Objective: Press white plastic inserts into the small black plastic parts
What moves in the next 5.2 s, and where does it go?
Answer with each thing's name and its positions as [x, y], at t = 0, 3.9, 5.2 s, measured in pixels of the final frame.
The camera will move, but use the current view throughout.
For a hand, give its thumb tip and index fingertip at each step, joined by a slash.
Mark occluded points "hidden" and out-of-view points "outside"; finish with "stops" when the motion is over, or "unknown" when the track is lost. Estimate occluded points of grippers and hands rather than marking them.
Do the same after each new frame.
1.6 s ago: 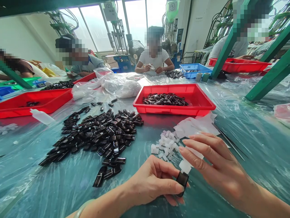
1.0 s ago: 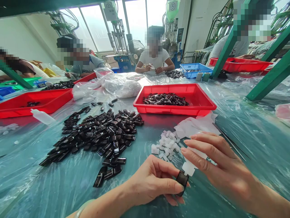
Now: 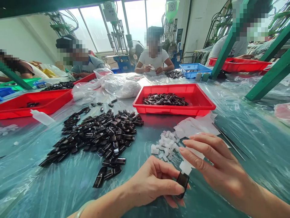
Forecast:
left hand: [187, 190]/[192, 188] [182, 195]/[188, 184] [185, 190]/[189, 186]

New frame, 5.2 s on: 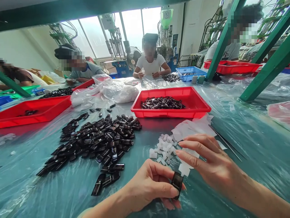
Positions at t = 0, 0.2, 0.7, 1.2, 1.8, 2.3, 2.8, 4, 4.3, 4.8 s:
translucent squeeze bottle: [190, 160] [191, 161] [209, 125] [235, 119] [231, 121] stops
small black plastic shell: [177, 184] [178, 185] [176, 181] [169, 170] [172, 173] [172, 175] [171, 176] [171, 171] [171, 174] [171, 174]
white plastic insert: hidden hidden hidden hidden hidden [175, 163] [172, 172] [170, 167] [169, 163] hidden
left hand: [182, 194]/[187, 190] [182, 194]/[188, 190] [182, 192]/[185, 186] [176, 175]/[176, 173] [179, 181]/[179, 175] [179, 180]/[180, 178] [179, 181]/[182, 181] [176, 176]/[179, 181] [173, 168]/[172, 181] [171, 164]/[176, 181]
right hand: [190, 159]/[178, 155] [191, 159]/[179, 157] [202, 128]/[204, 119] [230, 110]/[233, 106] [176, 151]/[173, 152] [180, 163]/[176, 168] [177, 172]/[174, 182] [178, 172]/[170, 176] [181, 184]/[166, 162] [177, 184]/[166, 166]

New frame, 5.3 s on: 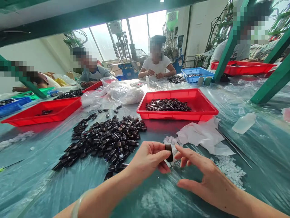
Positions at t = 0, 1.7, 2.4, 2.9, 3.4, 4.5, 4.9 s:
translucent squeeze bottle: [244, 123] [244, 123] [244, 123] [244, 123] [244, 123] [241, 122] [210, 136]
small black plastic shell: hidden [113, 185] [142, 178] [176, 171] [175, 175] [173, 172] [177, 176]
left hand: [176, 152]/[175, 158] outside/[108, 203] [139, 182]/[145, 181] [176, 163]/[175, 163] [176, 164]/[177, 173] [180, 177]/[178, 176] [185, 184]/[185, 181]
right hand: [183, 177]/[175, 145] [189, 168]/[184, 146] [184, 176]/[175, 158] [180, 181]/[176, 170] [179, 189]/[179, 176] [234, 115]/[235, 115] [206, 135]/[202, 124]

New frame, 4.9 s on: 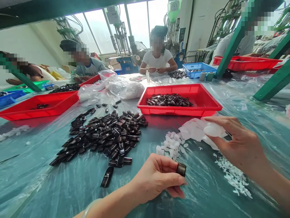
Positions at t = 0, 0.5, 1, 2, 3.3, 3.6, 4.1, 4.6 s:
translucent squeeze bottle: [215, 131] [196, 155] [196, 157] [198, 158] [196, 159] [196, 159] [217, 124] hidden
small black plastic shell: [181, 172] [184, 176] [184, 177] [184, 177] [186, 180] [186, 181] [182, 175] [178, 168]
left hand: [190, 179]/[189, 177] [193, 185]/[192, 190] [194, 185]/[192, 192] [194, 186]/[191, 193] [194, 188]/[192, 195] [194, 190]/[193, 196] [194, 186]/[189, 182] [190, 175]/[185, 174]
right hand: [211, 130]/[207, 119] [199, 154]/[186, 150] [200, 157]/[185, 152] [202, 160]/[187, 156] [202, 158]/[187, 154] [199, 158]/[187, 155] [209, 127]/[211, 119] unknown

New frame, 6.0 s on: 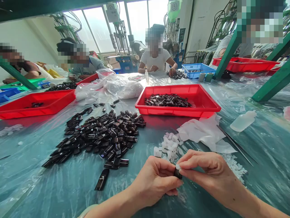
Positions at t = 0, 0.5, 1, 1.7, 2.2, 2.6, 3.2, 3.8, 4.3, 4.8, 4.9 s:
small black plastic shell: [178, 173] [177, 174] [177, 176] [179, 176] [179, 177] [181, 178] [180, 178] [178, 176] [178, 176] stops
white plastic insert: [178, 167] [177, 168] [177, 170] [180, 171] [181, 173] [183, 174] hidden hidden hidden hidden hidden
small flat white plastic insert: hidden hidden hidden hidden hidden [185, 169] [182, 173] [179, 171] [178, 171] [177, 163] [177, 162]
left hand: [190, 183]/[188, 183] [189, 182]/[187, 185] [188, 186]/[182, 189] [188, 185]/[187, 185] [188, 186]/[187, 188] [187, 189]/[185, 191] [184, 187]/[182, 192] [184, 184]/[186, 188] [185, 184]/[187, 188] [181, 170]/[183, 183] [177, 161]/[184, 182]
right hand: [181, 170]/[179, 174] [180, 173]/[174, 176] [180, 173]/[175, 180] unknown

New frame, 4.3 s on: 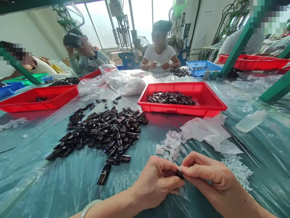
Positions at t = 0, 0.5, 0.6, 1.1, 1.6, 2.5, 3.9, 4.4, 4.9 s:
translucent squeeze bottle: [251, 122] [251, 122] [251, 122] [251, 122] [251, 122] [251, 122] [203, 148] [196, 158] [199, 164]
small black plastic shell: [180, 174] [180, 172] [180, 172] [177, 160] hidden hidden hidden hidden hidden
small black plastic shell: [125, 159] [125, 159] [125, 159] [125, 159] [125, 159] [167, 159] [182, 180] [185, 184] [184, 185]
small flat white plastic insert: [181, 169] [180, 161] [181, 160] hidden hidden hidden hidden hidden hidden
left hand: [188, 182]/[190, 186] [184, 168]/[186, 181] [180, 159]/[187, 180] [184, 155]/[183, 164] [174, 98]/[169, 100] [173, 151]/[174, 163] [191, 188]/[192, 188] [193, 194]/[194, 195] [191, 194]/[194, 198]
right hand: [187, 172]/[181, 182] [188, 159]/[179, 150] [188, 158]/[179, 150] [188, 158]/[179, 151] [187, 161]/[178, 151] [187, 160]/[178, 153] [211, 143]/[194, 135] [201, 155]/[185, 149] [206, 157]/[189, 154]

